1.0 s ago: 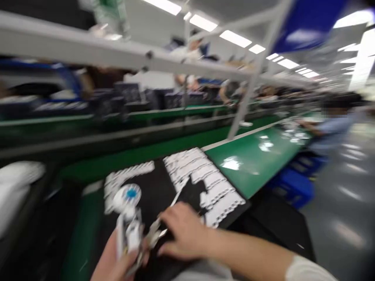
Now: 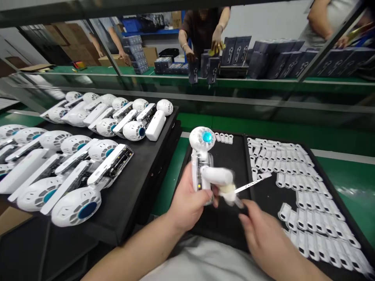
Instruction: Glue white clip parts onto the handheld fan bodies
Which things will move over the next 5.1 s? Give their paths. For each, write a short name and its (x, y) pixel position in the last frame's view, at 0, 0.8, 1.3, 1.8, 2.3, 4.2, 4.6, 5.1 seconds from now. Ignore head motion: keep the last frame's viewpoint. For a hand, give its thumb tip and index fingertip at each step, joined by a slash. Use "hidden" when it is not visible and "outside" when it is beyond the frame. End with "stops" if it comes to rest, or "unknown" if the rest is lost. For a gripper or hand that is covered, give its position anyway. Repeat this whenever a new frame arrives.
padded hammer with black handle: (239, 203) (252, 221) (247, 209) (255, 205) hidden (249, 212) (249, 212) hidden
white handheld fan body: (203, 162) (213, 163) (217, 180) (230, 171) (225, 164) (239, 112) stops
white handheld fan body: (158, 119) (158, 119) (158, 119) (158, 119) (158, 119) hidden (233, 170) (237, 176)
white clip part: (204, 176) (214, 174) (217, 202) (232, 188) (225, 177) hidden hidden hidden
white clip part: hidden hidden hidden hidden hidden (275, 187) (275, 190) (252, 197)
left hand: (213, 189)/(204, 167) (203, 171)/(213, 169) (223, 188)/(220, 180) (242, 208)/(228, 180) (223, 168)/(217, 161) unknown
right hand: (257, 219)/(249, 220) (257, 234)/(245, 224) (254, 214)/(250, 206) (255, 211)/(253, 204) unknown

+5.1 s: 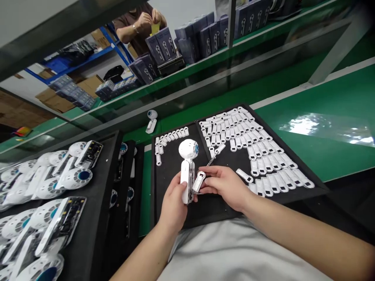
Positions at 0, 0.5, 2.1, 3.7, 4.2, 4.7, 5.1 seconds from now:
padded hammer with black handle: hidden hidden hidden (214, 176) (199, 212) (203, 205) (206, 202)
white handheld fan body: (187, 169) (183, 169) (107, 187) (120, 188) (88, 205) (91, 216) (75, 220)
white clip part: (199, 182) (193, 183) (161, 187) (160, 178) (159, 178) (166, 184) (154, 190)
left hand: (188, 180)/(190, 171) (201, 194)/(188, 169) (157, 206)/(154, 188) (144, 177)/(158, 176) (125, 183)/(156, 179) (137, 187)/(155, 182) (145, 191)/(148, 190)
right hand: (198, 179)/(196, 169) (189, 182)/(192, 176) unknown

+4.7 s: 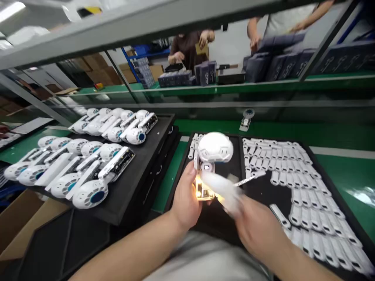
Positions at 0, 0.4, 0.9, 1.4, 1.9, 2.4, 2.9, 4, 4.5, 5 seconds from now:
padded hammer with black handle: (232, 213) (230, 212) (230, 218) (234, 222) (234, 222) (234, 222) (234, 222) (224, 219) (247, 198) (249, 204)
white handheld fan body: (209, 164) (189, 160) (209, 156) (212, 134) (199, 116) stops
white handheld fan body: (141, 130) (141, 130) (141, 130) (141, 130) (142, 119) (137, 122) (150, 109) (195, 152) (193, 147) (200, 148)
white clip part: (207, 175) (192, 173) (195, 169) (190, 142) (191, 122) hidden hidden hidden hidden hidden
white clip part: hidden hidden hidden (256, 173) (270, 182) (255, 179) (249, 185) (202, 162) (198, 155) (205, 159)
left hand: (196, 163)/(204, 167) (197, 170)/(194, 170) (200, 166)/(199, 164) (197, 141)/(197, 139) (160, 119)/(148, 106) (136, 129)/(128, 116) (162, 120)/(158, 118) (209, 173)/(203, 149) (206, 167)/(199, 150) (211, 172)/(204, 148)

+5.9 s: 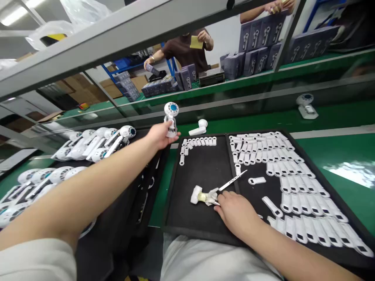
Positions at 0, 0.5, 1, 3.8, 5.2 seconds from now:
padded hammer with black handle: (219, 203) (228, 211) (228, 211) (211, 188) (215, 198)
white handheld fan body: (171, 119) (160, 121) stops
white handheld fan body: (96, 197) (99, 191) (55, 205) (129, 165) (195, 110)
white clip part: hidden (191, 148) (198, 162) (144, 176) hidden
left hand: (175, 121)/(174, 122) (115, 178)/(100, 163) (63, 199)/(33, 188) (154, 180)/(156, 168) unknown
right hand: (219, 206)/(219, 207) (193, 158)/(190, 153) (197, 165)/(199, 162) (208, 190)/(209, 196) (257, 177)/(252, 174)

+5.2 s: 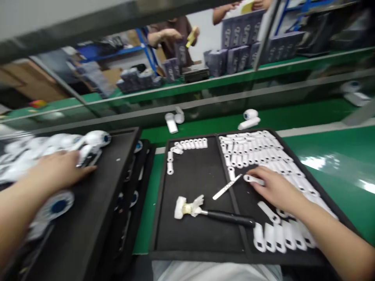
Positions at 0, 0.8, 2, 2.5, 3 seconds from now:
padded hammer with black handle: (212, 215) (212, 215) (206, 178) (211, 190) (216, 202)
white handheld fan body: hidden (189, 145) (166, 135) (166, 141) (169, 137)
white clip part: (254, 180) (212, 173) (171, 150) (168, 162) (169, 155)
right hand: (252, 181)/(246, 177) (214, 169)/(215, 161) (219, 185)/(215, 190) unknown

